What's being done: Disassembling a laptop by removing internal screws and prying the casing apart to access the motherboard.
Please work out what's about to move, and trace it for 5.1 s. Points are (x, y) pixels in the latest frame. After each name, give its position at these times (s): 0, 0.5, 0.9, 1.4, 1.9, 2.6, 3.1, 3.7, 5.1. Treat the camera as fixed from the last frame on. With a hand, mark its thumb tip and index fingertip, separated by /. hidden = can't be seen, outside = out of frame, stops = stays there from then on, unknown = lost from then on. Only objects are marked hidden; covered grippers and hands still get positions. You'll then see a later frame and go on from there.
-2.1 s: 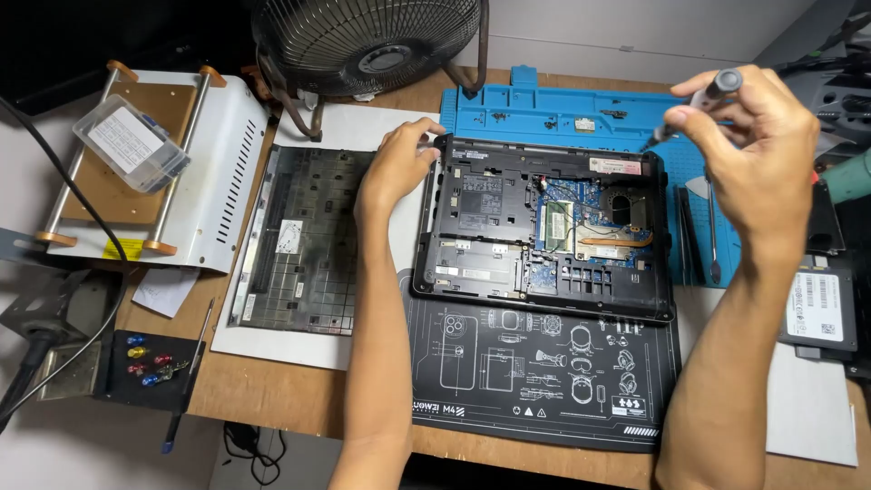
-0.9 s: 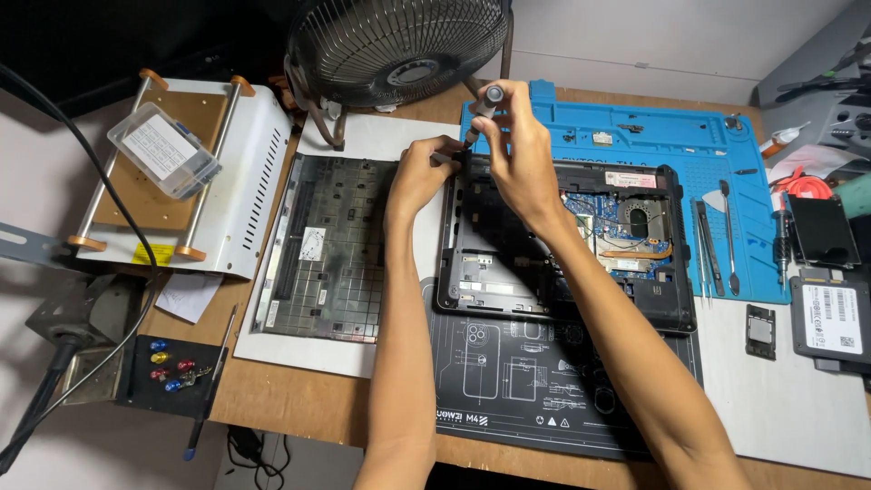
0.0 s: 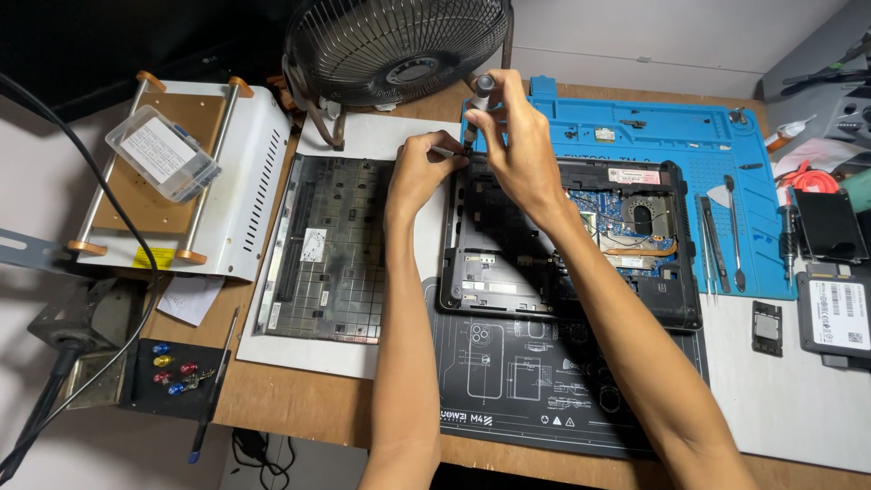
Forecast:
white and black screwdriver: (476, 110) (489, 103) (483, 105) (477, 108) (475, 111) (474, 110) (479, 105) (646, 111) (756, 114)
right hand: (471, 110)/(480, 93) (487, 94)/(501, 81) (476, 99)/(489, 88) (457, 108)/(485, 89) (448, 114)/(491, 97) (463, 114)/(477, 102) (471, 106)/(480, 91) (639, 110)/(655, 87) (755, 106)/(782, 92)

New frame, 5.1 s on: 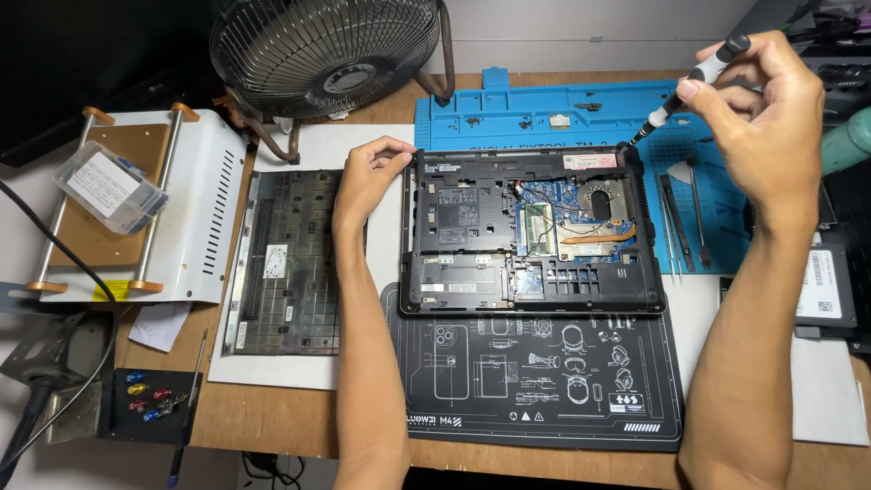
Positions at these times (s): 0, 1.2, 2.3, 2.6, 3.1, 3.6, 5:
white and black screwdriver: (687, 90) (685, 91) (696, 93) (701, 88) (684, 96) (675, 99) (719, 193)
right hand: (685, 82)/(709, 65) (680, 85)/(703, 66) (694, 84)/(720, 65) (700, 84)/(721, 64) (680, 92)/(698, 71) (668, 96)/(691, 78) (709, 183)/(717, 141)

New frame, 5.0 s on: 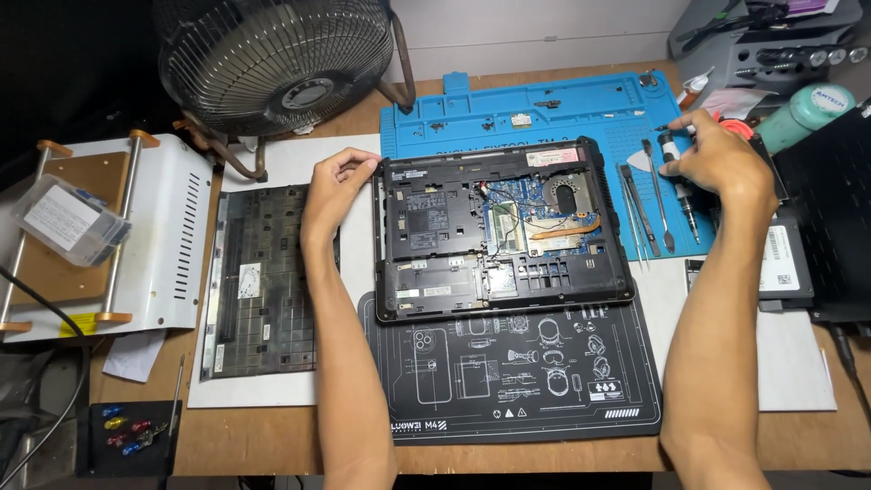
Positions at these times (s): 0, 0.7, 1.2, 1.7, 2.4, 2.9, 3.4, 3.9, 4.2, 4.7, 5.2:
right hand: (668, 171)/(673, 130) (661, 154)/(683, 133) (666, 153)/(688, 138) (708, 148)/(704, 142) (699, 224)/(733, 207) (699, 225)/(718, 220) (702, 223)/(711, 223) (703, 221)/(716, 228) (704, 221)/(715, 228) (713, 226)/(715, 225) (716, 221)/(718, 225)

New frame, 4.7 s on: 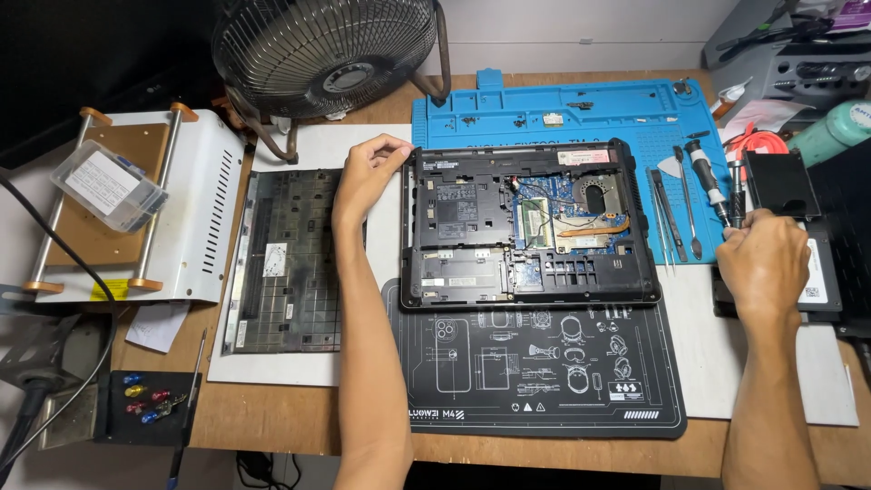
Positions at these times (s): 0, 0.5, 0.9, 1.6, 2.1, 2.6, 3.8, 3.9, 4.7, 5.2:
black screwdriver with silver cap: (738, 195) (743, 192) (731, 181) (734, 168) (748, 162) (731, 159) (743, 166) (742, 166) (657, 192) (637, 196)
left hand: (407, 149)/(414, 152) (405, 149)/(414, 150) (405, 149)/(415, 150) (407, 149)/(415, 151) (407, 149)/(416, 151) (409, 148)/(415, 150) (409, 149)/(416, 152) (409, 150)/(416, 151) (634, 207)/(650, 162) (632, 200)/(654, 194)
right hand: (741, 234)/(743, 234) (745, 230)/(746, 234) (744, 193)/(741, 176) (713, 190)/(722, 184) (719, 189)/(710, 194) (700, 190)/(701, 188) (698, 192)/(706, 194) (698, 191)/(705, 194) (659, 210)/(655, 202) (641, 216)/(638, 207)

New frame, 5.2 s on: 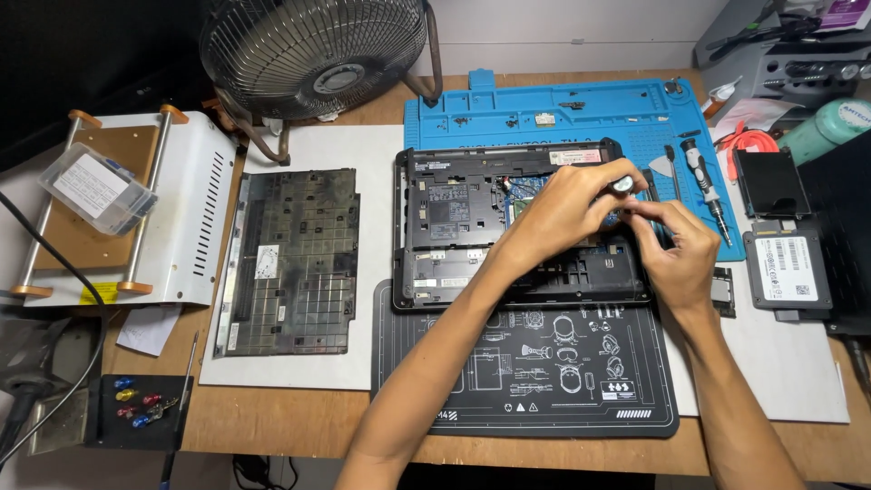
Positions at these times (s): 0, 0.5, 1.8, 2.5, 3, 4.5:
black screwdriver with silver cap: (626, 193) (619, 191) (623, 200) (614, 194) (611, 191) (603, 184)
left hand: (621, 197)/(643, 191) (628, 195)/(632, 191) (639, 207)/(630, 204) (631, 201)/(620, 200) (631, 199)/(620, 197) (626, 194)/(615, 191)
right hand: (631, 213)/(628, 204) (629, 210)/(639, 205) (632, 211)/(648, 219) (637, 213)/(641, 214) (629, 215)/(636, 211) (706, 200)/(715, 189)

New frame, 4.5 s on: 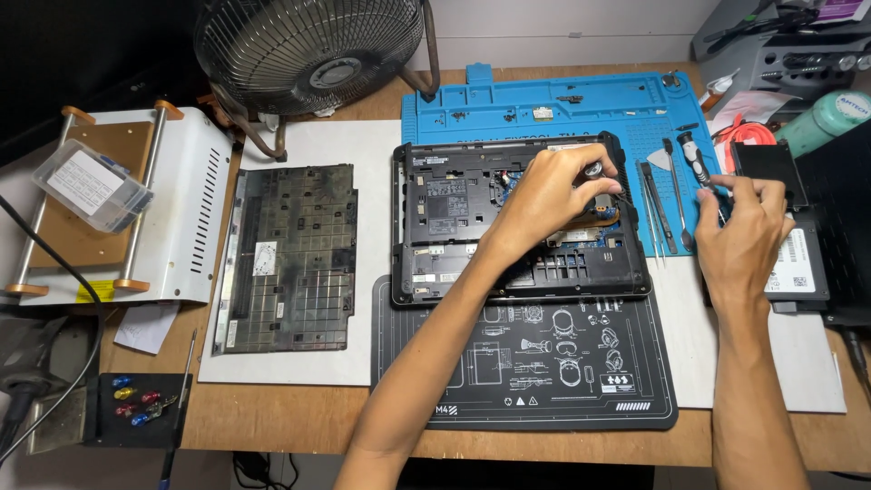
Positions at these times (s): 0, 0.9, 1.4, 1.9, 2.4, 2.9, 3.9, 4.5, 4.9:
black screwdriver with silver cap: (602, 177) (621, 187) (644, 186) (775, 151) (698, 143) (636, 122) stops
left hand: (624, 188)/(613, 185) (633, 193)/(624, 188) (642, 197)/(633, 181) (602, 153)/(598, 139) (597, 151)/(596, 141) (584, 153)/(589, 141) (567, 155)/(569, 143) (561, 169)/(558, 160) (584, 189)/(581, 178)
right hand: (704, 193)/(713, 182) (638, 206)/(640, 200) (666, 197)/(663, 192) (744, 174)/(744, 184) (693, 171)/(696, 176) (645, 145)/(651, 152) (675, 133)/(671, 133) (656, 218)/(633, 219) (598, 325)/(568, 300)

